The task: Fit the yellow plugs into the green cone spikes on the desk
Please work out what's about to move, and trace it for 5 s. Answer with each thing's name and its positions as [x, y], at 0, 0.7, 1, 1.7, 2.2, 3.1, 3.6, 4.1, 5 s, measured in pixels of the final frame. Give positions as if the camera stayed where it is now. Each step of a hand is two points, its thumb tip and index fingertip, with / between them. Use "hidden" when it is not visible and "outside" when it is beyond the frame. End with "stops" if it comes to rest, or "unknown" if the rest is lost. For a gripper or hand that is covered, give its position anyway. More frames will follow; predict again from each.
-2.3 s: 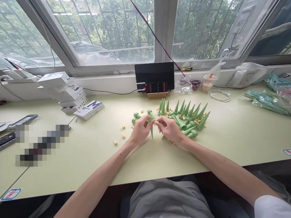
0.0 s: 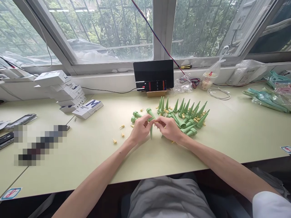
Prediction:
green cone spike: [151, 131] [151, 131] [151, 131] [151, 131] [150, 132] [150, 131] [150, 131] [156, 126] [153, 115]
left hand: [155, 120]/[153, 123] [155, 121]/[154, 122] [155, 121]/[154, 122] [156, 122]/[154, 123] [156, 121]/[154, 123] [155, 121]/[154, 122] [155, 121]/[154, 122] [155, 118]/[153, 122] [148, 112]/[152, 116]
right hand: [155, 123]/[155, 126] [155, 124]/[155, 127] [155, 124]/[155, 127] [154, 128]/[154, 127] [154, 128]/[154, 127] [156, 125]/[153, 126] [155, 125]/[156, 128] [155, 120]/[155, 119] [162, 117]/[161, 117]

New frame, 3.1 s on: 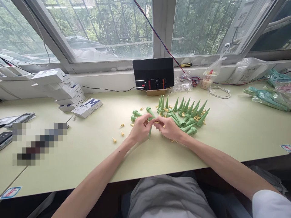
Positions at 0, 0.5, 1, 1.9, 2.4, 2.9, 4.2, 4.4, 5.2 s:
green cone spike: [150, 130] [150, 130] [155, 125] [151, 114] [162, 113] [154, 116] [150, 135] stops
left hand: [155, 120]/[154, 121] [155, 120]/[153, 121] [155, 117]/[153, 120] [147, 111]/[152, 115] [151, 113]/[153, 118] [147, 112]/[154, 115] [152, 128]/[144, 131] [149, 118]/[140, 126] [131, 107]/[133, 116]
right hand: [155, 124]/[153, 125] [155, 123]/[156, 127] [155, 119]/[155, 117] [162, 115]/[161, 116] [167, 111]/[166, 113] [160, 111]/[161, 114] [151, 113]/[153, 116] [152, 113]/[154, 116] [136, 138]/[139, 136]

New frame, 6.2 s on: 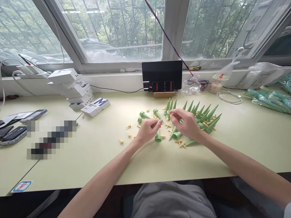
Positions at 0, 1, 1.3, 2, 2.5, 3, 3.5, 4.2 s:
green cone spike: [158, 135] [159, 138] [159, 139] [160, 125] [161, 124] [162, 126] [162, 127] [159, 130]
small yellow plug: [169, 114] [167, 124] [167, 124] [169, 123] [168, 123] [166, 125] [166, 124] hidden
left hand: [162, 120]/[157, 131] [163, 128]/[155, 134] [163, 128]/[156, 134] [159, 120]/[160, 122] [160, 119]/[161, 121] [161, 121]/[162, 122] [161, 121]/[162, 122] [160, 123]/[160, 126]
right hand: [171, 117]/[169, 116] [169, 127]/[167, 126] [169, 126]/[167, 126] [171, 124]/[169, 124] [171, 126]/[169, 126] [169, 126]/[167, 126] [170, 124]/[169, 125] [173, 122]/[170, 125]

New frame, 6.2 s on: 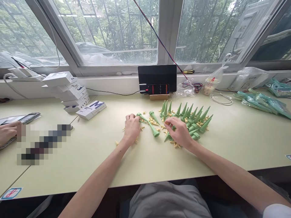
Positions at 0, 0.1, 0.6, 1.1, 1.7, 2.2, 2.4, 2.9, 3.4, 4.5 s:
green cone spike: hidden hidden [147, 117] [157, 122] [159, 124] [163, 124] [164, 128] [164, 128] [160, 125] [157, 121]
left hand: [136, 124]/[141, 122] [135, 122]/[141, 120] [150, 117]/[153, 115] [160, 123]/[161, 122] [159, 120]/[157, 126] [161, 124]/[158, 126] [165, 132]/[159, 137] [163, 132]/[153, 135] [162, 128]/[157, 131] [160, 124]/[157, 123]
right hand: [166, 124]/[165, 126] [166, 124]/[163, 126] [163, 130]/[161, 130] [164, 125]/[162, 118] [165, 127]/[162, 124] [169, 123]/[163, 121] [167, 124]/[162, 124] [167, 122]/[164, 121] [165, 127]/[164, 129] [164, 127]/[163, 127]

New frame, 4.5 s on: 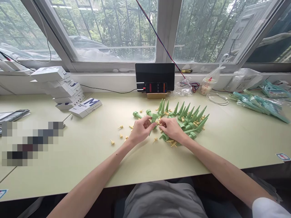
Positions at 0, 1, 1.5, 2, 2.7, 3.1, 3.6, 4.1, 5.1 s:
left hand: [157, 123]/[154, 122] [157, 123]/[153, 122] [157, 123]/[153, 122] [157, 123]/[154, 123] [157, 123]/[154, 122] [157, 123]/[154, 122] [157, 122]/[151, 119] [157, 122]/[153, 111] [157, 123]/[154, 115]

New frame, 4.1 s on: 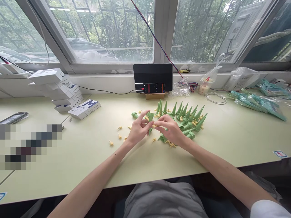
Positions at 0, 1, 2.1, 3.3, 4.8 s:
green cone spike: [150, 122] [151, 123] [151, 125] [154, 127] [154, 127]
left hand: [155, 122]/[151, 111] [155, 123]/[153, 115] [157, 125]/[155, 117] [159, 126]/[157, 118] [157, 128]/[157, 119]
right hand: [156, 127]/[154, 127] [160, 123]/[157, 122] [160, 125]/[157, 125] [160, 124]/[158, 125] [159, 124]/[161, 129]

